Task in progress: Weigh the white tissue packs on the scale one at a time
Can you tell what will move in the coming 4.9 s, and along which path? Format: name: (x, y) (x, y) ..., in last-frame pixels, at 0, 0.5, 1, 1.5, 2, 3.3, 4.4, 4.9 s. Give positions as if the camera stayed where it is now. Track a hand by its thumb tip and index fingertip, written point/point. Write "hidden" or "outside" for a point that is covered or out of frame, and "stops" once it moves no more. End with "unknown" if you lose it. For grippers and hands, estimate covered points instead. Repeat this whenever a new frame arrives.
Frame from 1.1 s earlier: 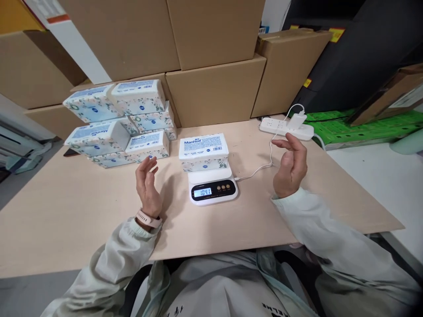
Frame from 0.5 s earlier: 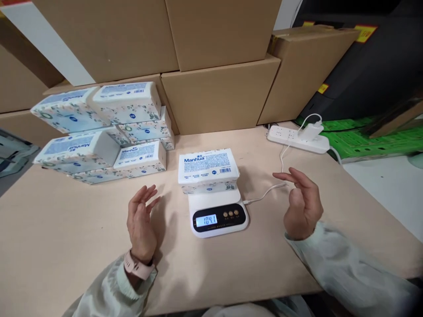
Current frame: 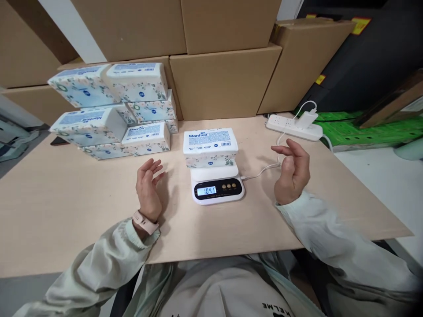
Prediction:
white Manhua tissue pack: (210, 147) (210, 147) (210, 147) (210, 147) (210, 147) (252, 116) stops
white Manhua tissue pack: (147, 138) (147, 138) (147, 138) (147, 138) (147, 138) (147, 138) (165, 128) (213, 150)
left hand: (153, 167)/(155, 160) (156, 165)/(155, 153) (157, 161)/(163, 152) (158, 158)/(180, 148) (157, 160)/(181, 150) (233, 106)/(233, 113) (131, 129)/(154, 127) (174, 152)/(187, 148)
right hand: (285, 158)/(284, 140) (288, 174)/(281, 148) (276, 166)/(271, 146) (257, 140)/(235, 141) (258, 138)/(237, 142) (261, 113)/(272, 101) (175, 114)/(169, 112) (249, 145)/(240, 136)

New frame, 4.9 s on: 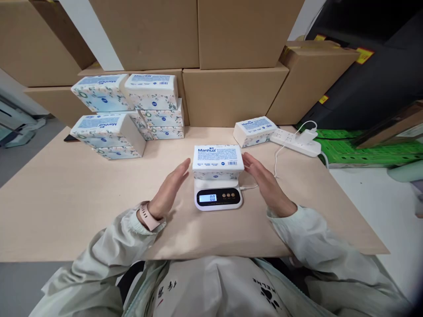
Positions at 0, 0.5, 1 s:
left hand: (183, 165)/(194, 158) (163, 168)/(170, 164) (163, 169)/(173, 166)
right hand: (250, 163)/(243, 152) (270, 162)/(259, 159) (265, 165)/(253, 164)

